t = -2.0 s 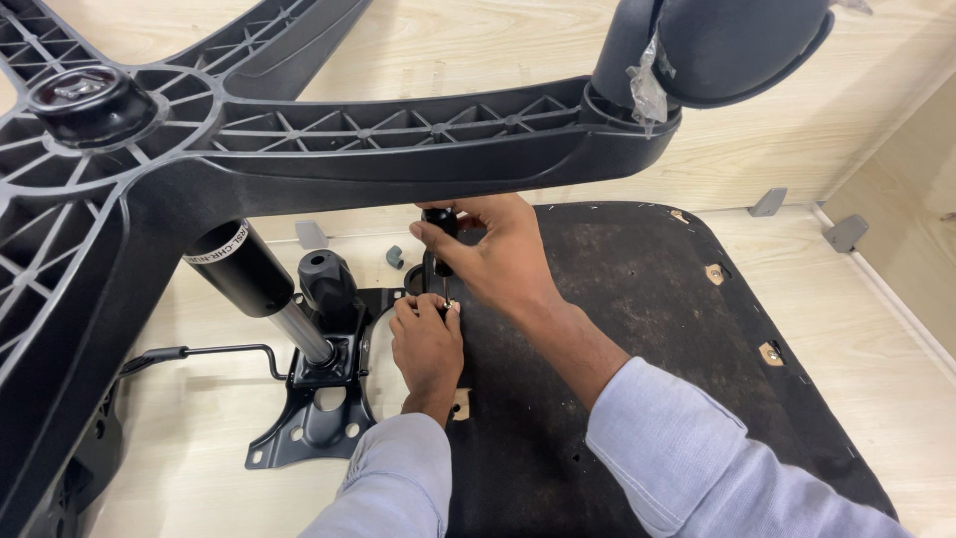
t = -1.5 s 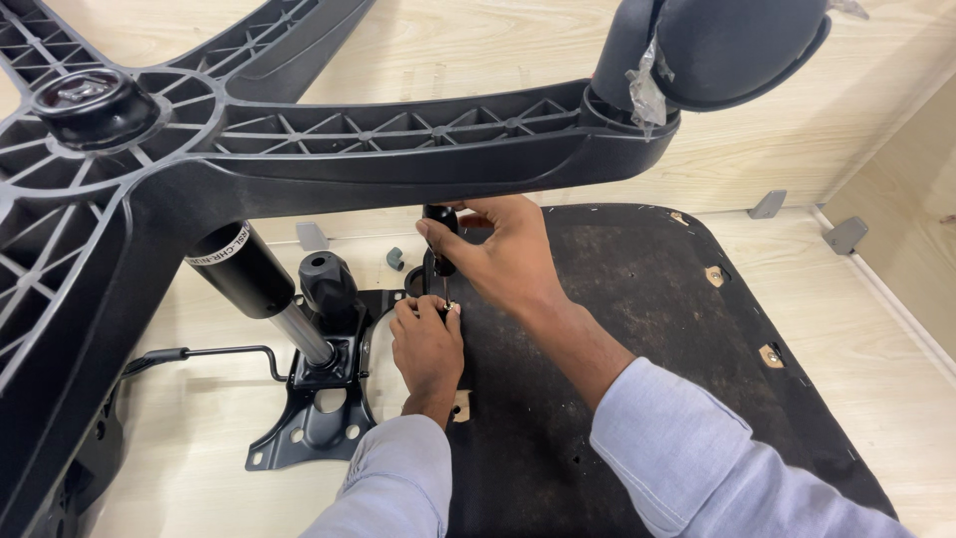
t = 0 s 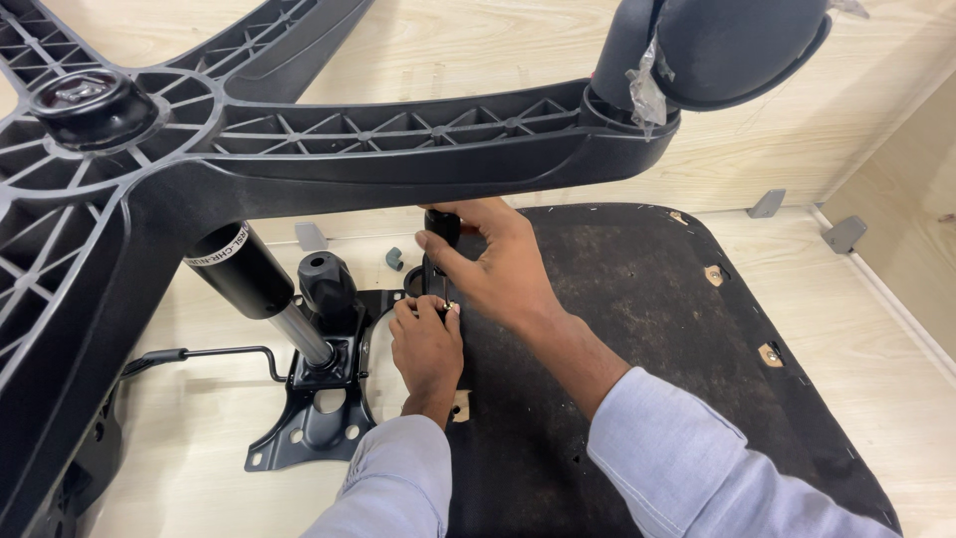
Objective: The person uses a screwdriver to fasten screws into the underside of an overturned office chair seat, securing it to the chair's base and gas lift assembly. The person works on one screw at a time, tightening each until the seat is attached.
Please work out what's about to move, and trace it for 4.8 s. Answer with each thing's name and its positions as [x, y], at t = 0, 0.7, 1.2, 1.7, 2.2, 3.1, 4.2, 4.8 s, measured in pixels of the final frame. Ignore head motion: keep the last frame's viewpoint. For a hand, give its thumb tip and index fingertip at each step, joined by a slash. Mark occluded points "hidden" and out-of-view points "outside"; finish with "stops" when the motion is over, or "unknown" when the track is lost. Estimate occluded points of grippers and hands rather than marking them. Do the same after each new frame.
right hand: [424, 238]/[427, 206] [423, 233]/[423, 210] [425, 226]/[428, 210] [424, 221]/[424, 200] [426, 222]/[430, 207] [424, 228]/[429, 209] [426, 230]/[429, 225] [422, 227]/[414, 200]

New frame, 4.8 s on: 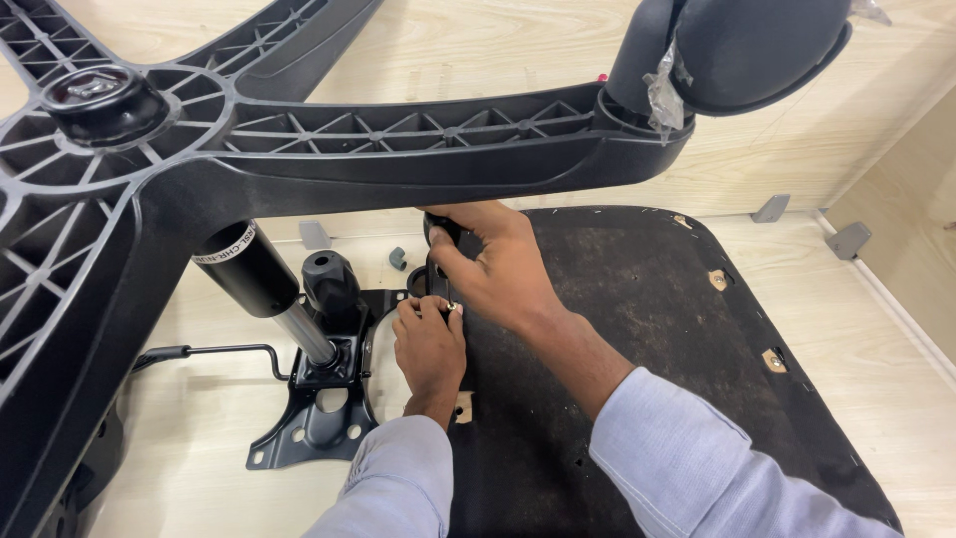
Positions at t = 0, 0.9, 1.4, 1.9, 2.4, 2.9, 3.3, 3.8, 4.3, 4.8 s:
right hand: [430, 228]/[421, 201] [425, 242]/[415, 206] [426, 244]/[423, 209] [431, 244]/[431, 205] [426, 250]/[435, 219] [437, 220]/[445, 207] [425, 234]/[433, 217] [442, 232]/[448, 216] [449, 235]/[456, 218] [436, 217]/[439, 204]

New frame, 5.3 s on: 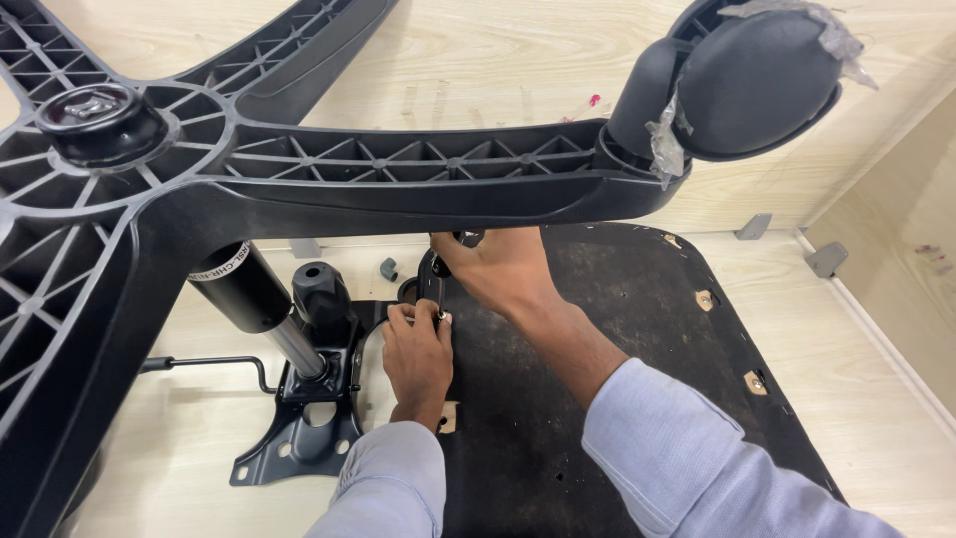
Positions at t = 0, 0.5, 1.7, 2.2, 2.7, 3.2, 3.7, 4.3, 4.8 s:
right hand: [426, 223]/[438, 217] [411, 236]/[422, 225] [428, 236]/[437, 228] [427, 235]/[434, 231] [431, 245]/[437, 234] [430, 232]/[431, 224] [418, 242]/[422, 238] [421, 245]/[433, 233] [422, 239]/[430, 232]

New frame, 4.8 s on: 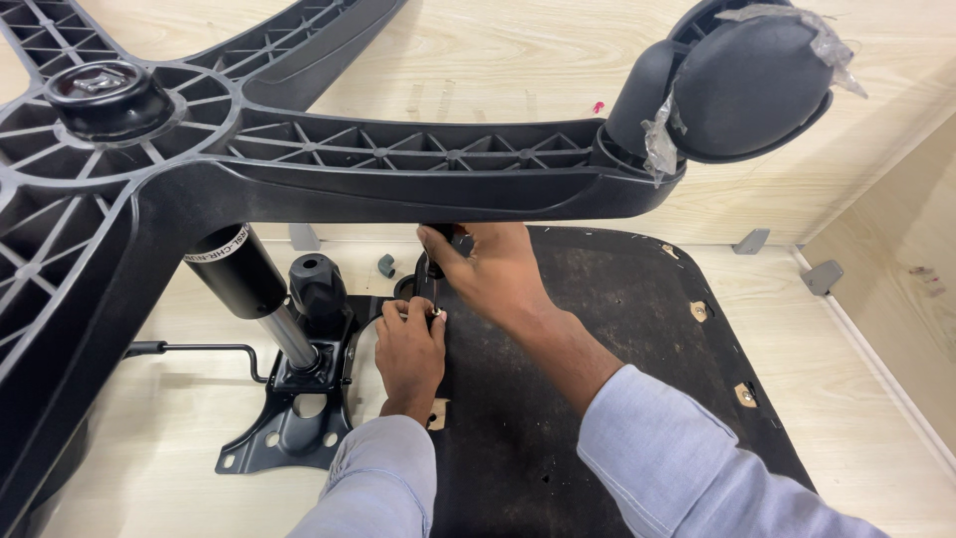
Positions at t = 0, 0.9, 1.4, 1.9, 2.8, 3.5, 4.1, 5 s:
right hand: [423, 234]/[431, 227] [421, 244]/[429, 240] [424, 225]/[434, 220] [433, 221]/[437, 223] [434, 222]/[437, 218] [430, 230]/[435, 228] [435, 220]/[432, 222] [435, 218]/[438, 204]

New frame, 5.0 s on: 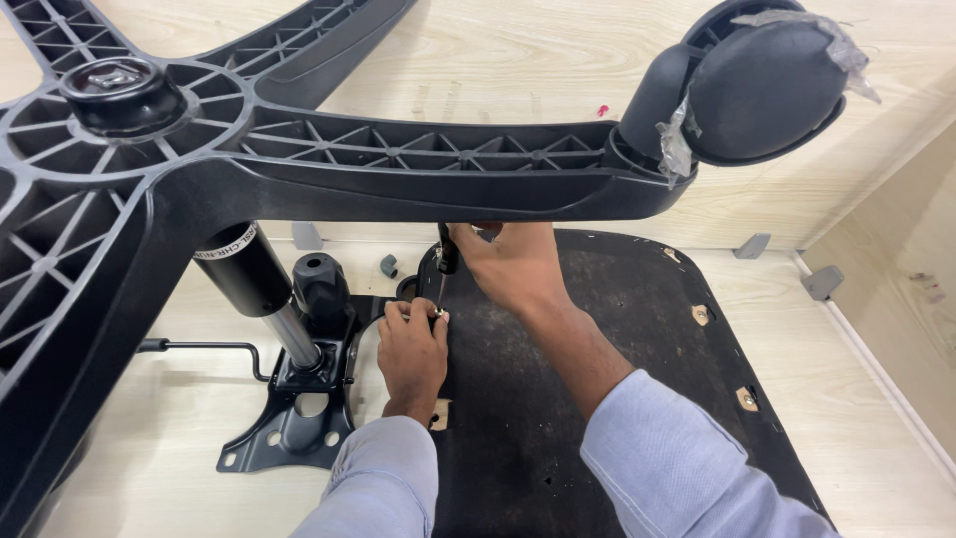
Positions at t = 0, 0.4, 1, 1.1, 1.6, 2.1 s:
right hand: [446, 217]/[448, 204] [428, 218]/[436, 210] [432, 221]/[439, 214] [430, 227]/[438, 215] [424, 241]/[439, 229] [425, 235]/[436, 234]

